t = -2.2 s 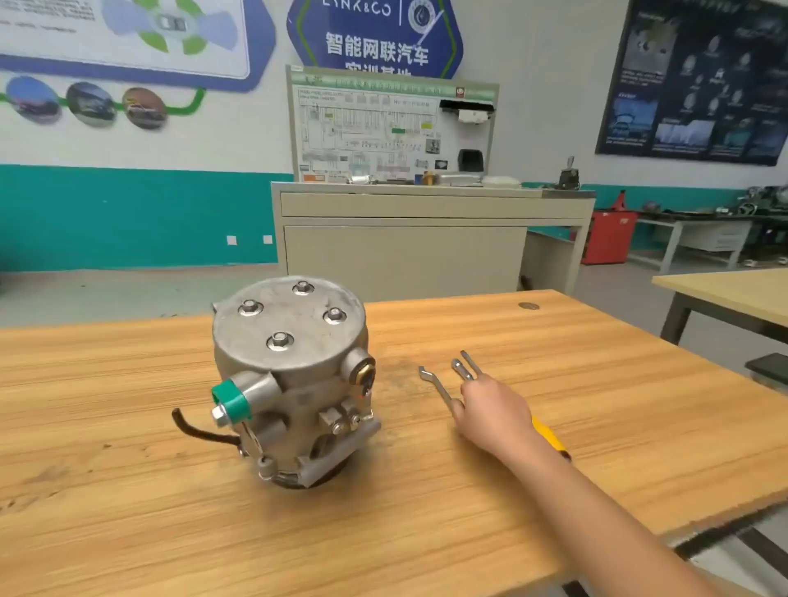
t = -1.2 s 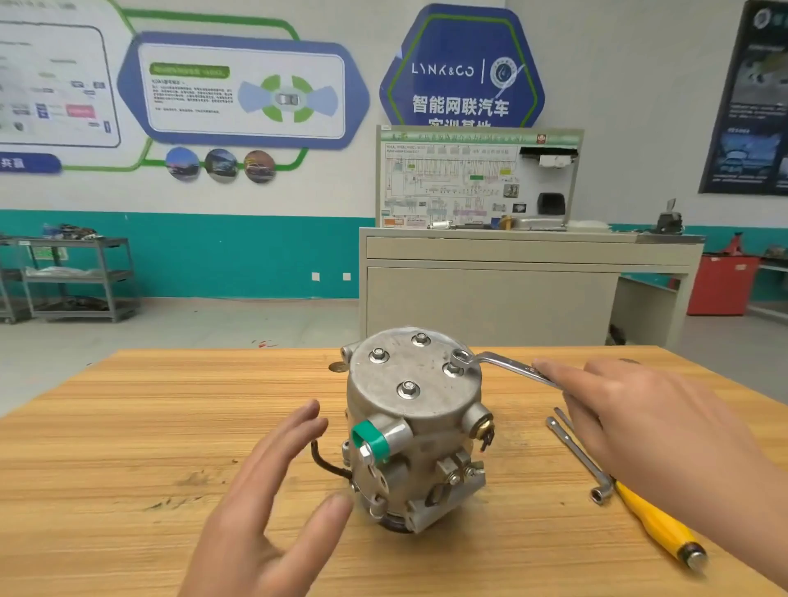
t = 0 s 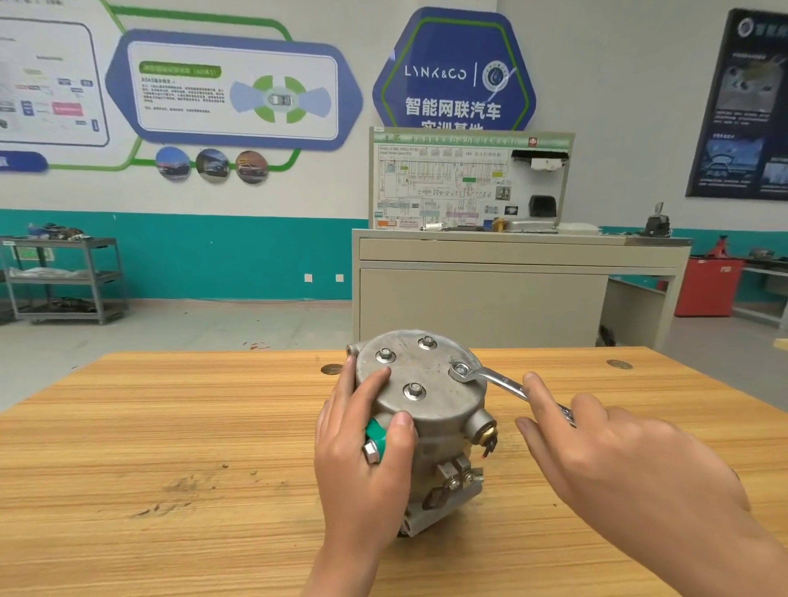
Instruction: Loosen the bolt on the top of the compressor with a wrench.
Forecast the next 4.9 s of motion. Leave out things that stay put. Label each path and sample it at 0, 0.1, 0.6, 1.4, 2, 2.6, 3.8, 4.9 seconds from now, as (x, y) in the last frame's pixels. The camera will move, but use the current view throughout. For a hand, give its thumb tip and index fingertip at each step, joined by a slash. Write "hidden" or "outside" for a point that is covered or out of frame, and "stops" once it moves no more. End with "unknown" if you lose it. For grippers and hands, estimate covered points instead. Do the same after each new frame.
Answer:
silver offset ring wrench: (560, 411) (566, 409) (485, 336) (552, 389) (561, 368) (533, 290) (468, 324) (564, 389)
silver hex bolt: (461, 369) (462, 371) (453, 381) (444, 375) (466, 373) (446, 376) (463, 372) (451, 372)
left hand: (403, 423)/(398, 370) (393, 417)/(385, 361) (356, 389)/(367, 342) (379, 421)/(372, 370) (397, 413)/(396, 367) (380, 420)/(385, 379) (381, 410)/(394, 375) (371, 416)/(384, 378)
right hand: (541, 402)/(552, 391) (547, 410)/(554, 396) (488, 326)/(484, 316) (523, 380)/(509, 364) (549, 362)/(529, 342) (523, 298)/(509, 282) (475, 309)/(474, 305) (542, 391)/(539, 373)

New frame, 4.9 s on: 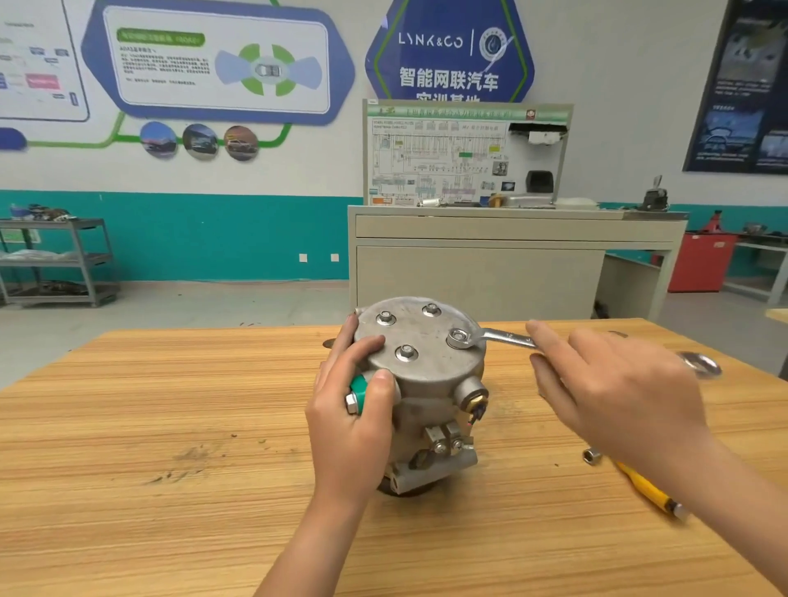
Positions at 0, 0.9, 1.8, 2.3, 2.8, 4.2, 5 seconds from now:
silver offset ring wrench: (573, 350) (552, 347) (554, 386) (481, 292) (548, 318) (566, 363) (549, 298)
silver hex bolt: (459, 336) (441, 337) (446, 334) (474, 338) (444, 337) (458, 336) (449, 338)
left hand: (383, 377)/(395, 342) (364, 380)/(378, 345) (376, 382)/(382, 345) (396, 363)/(410, 334) (371, 379)/(382, 347) (386, 375)/(397, 345) (372, 377)/(384, 346)
right hand: (551, 353)/(548, 335) (522, 336)/(498, 312) (535, 384)/(477, 306) (471, 277)/(464, 254) (536, 335)/(501, 282) (550, 374)/(509, 310) (531, 301)/(511, 278)

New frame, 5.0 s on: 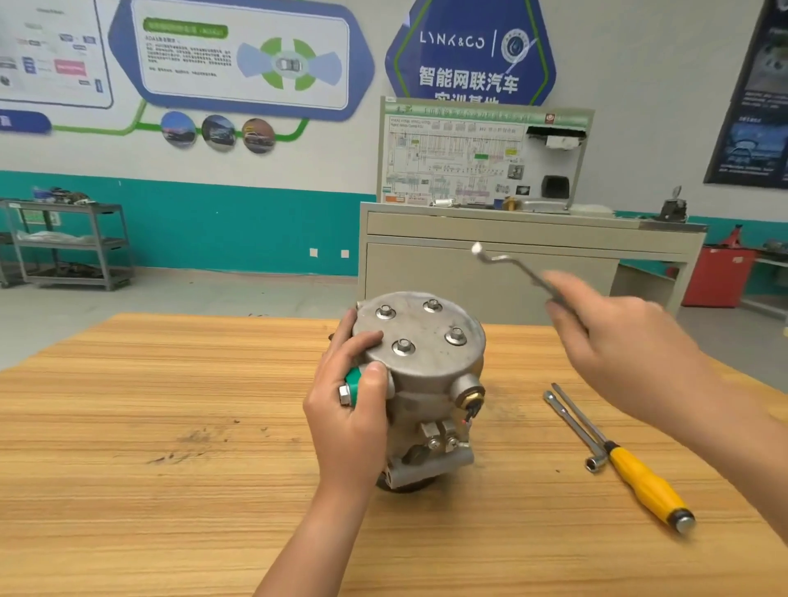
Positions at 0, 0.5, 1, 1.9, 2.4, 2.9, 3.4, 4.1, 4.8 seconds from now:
silver offset ring wrench: (560, 299) (580, 363) (563, 326) (560, 355) (585, 349) (512, 248) (553, 369) (574, 378) (577, 369)
silver hex bolt: (456, 334) (459, 330) (469, 335) (463, 334) (474, 335) (446, 335) (446, 335) (453, 333) (452, 338)
left hand: (376, 369)/(390, 339) (391, 373)/(401, 339) (388, 364)/(404, 335) (393, 371)/(402, 339) (399, 366)/(412, 336) (367, 361)/(383, 337) (363, 363)/(380, 337) (377, 368)/(391, 340) (389, 369)/(398, 343)
right hand: (541, 301)/(522, 277) (566, 362)/(506, 287) (552, 327)/(547, 308) (544, 347)/(510, 311) (577, 353)/(569, 326) (501, 247)/(498, 243) (541, 381)/(512, 307) (528, 347)/(528, 351) (553, 367)/(511, 290)

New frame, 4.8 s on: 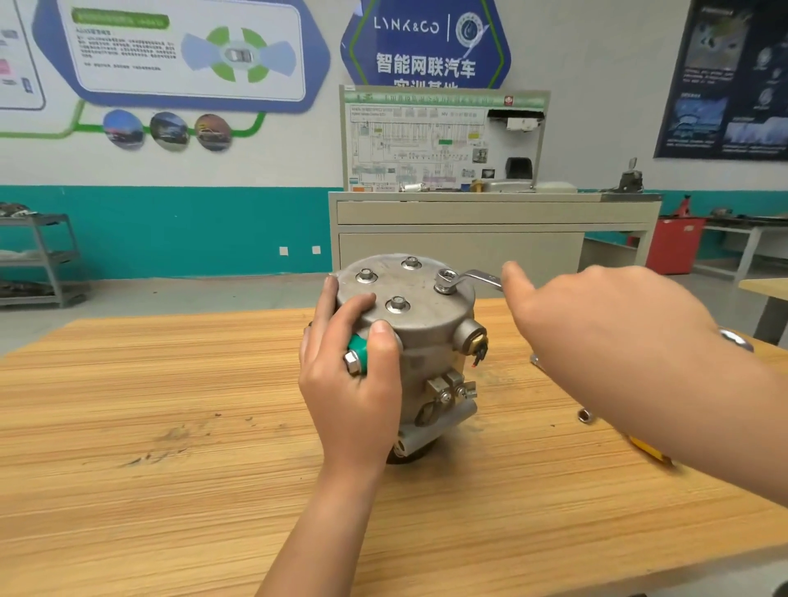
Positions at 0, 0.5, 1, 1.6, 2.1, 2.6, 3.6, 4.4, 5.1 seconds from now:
silver offset ring wrench: (573, 306) (570, 299) (576, 296) (527, 161) (561, 304) (583, 328) (565, 306) (448, 233) (512, 278)
gray metal compressor: (405, 356) (405, 356) (411, 354) (416, 355) (404, 356) (416, 352) (414, 353) (423, 352) (414, 354)
silver hex bolt: (445, 284) (445, 281) (451, 281) (452, 287) (452, 287) (456, 284) (449, 292) (462, 295) (455, 293)
left hand: (380, 324)/(387, 297) (390, 331)/(393, 298) (395, 328)/(404, 301) (370, 314)/(391, 294) (357, 324)/(378, 302) (376, 321)/(394, 298) (354, 317)/(377, 294) (366, 297)/(396, 280) (357, 310)/(385, 289)
right hand: (548, 308)/(499, 235) (555, 296)/(487, 227) (559, 309)/(536, 265) (509, 168)/(508, 171) (546, 294)/(532, 297) (570, 339)/(536, 290) (565, 312)/(534, 241) (445, 218)/(435, 204) unknown

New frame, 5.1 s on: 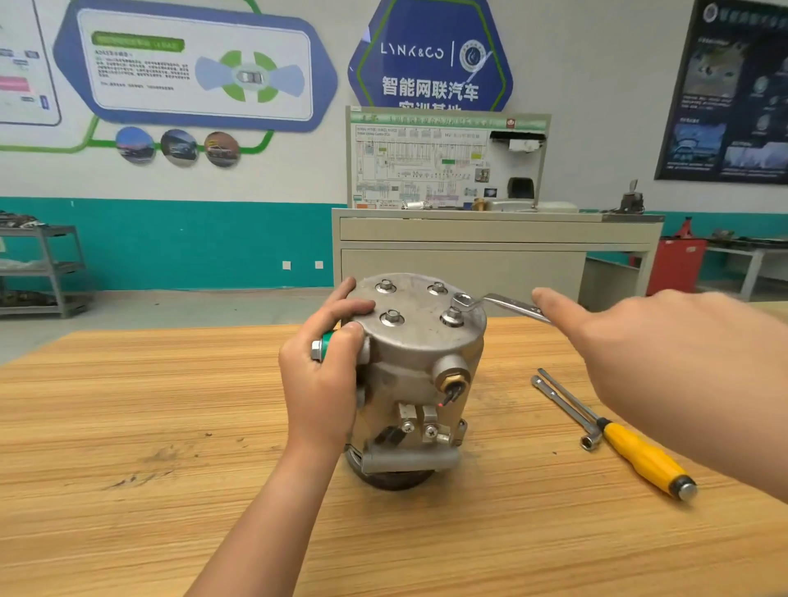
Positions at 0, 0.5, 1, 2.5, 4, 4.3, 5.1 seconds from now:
silver offset ring wrench: (511, 301) (578, 351) (447, 257) (472, 266) (441, 306) (452, 315) (546, 311)
gray metal compressor: (409, 379) (409, 381) (419, 378) (418, 377) (379, 363) (383, 365) (402, 365)
silver hex bolt: (452, 316) (453, 314) (462, 313) (460, 314) (390, 285) (399, 290) (433, 301)
left hand: (352, 332)/(380, 311) (355, 333)/(382, 312) (372, 326)/(398, 306) (364, 323)/(392, 305) (307, 319)/(325, 298) (313, 326)/(332, 298) (351, 329)/(370, 302)

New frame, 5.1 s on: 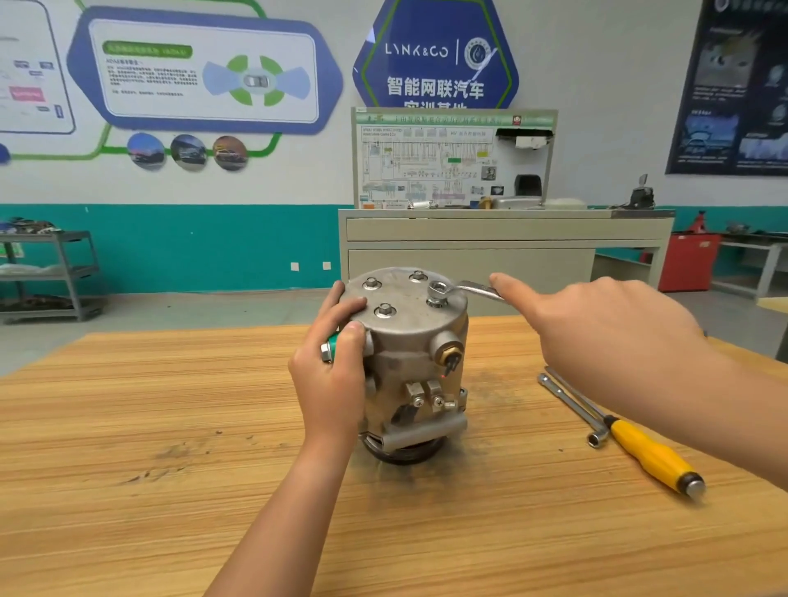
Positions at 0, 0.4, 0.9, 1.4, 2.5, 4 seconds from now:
silver offset ring wrench: (548, 308) (577, 315) (526, 220) (574, 306) (583, 307) (574, 329)
gray metal compressor: (405, 363) (415, 361) (429, 360) (427, 362) (426, 360) (414, 360)
silver hex bolt: (436, 299) (455, 298) (470, 300) (470, 300) (469, 299) (448, 298)
left hand: (356, 328)/(373, 302) (377, 326)/(392, 303) (391, 309)/(412, 294) (386, 313)/(407, 295) (392, 316)/(409, 294) (362, 326)/(382, 299)
right hand: (566, 306)/(484, 255) (537, 325)/(553, 301) (508, 209)/(510, 211) (569, 304)/(562, 302) (557, 304)/(582, 314) (553, 331)/(499, 267)

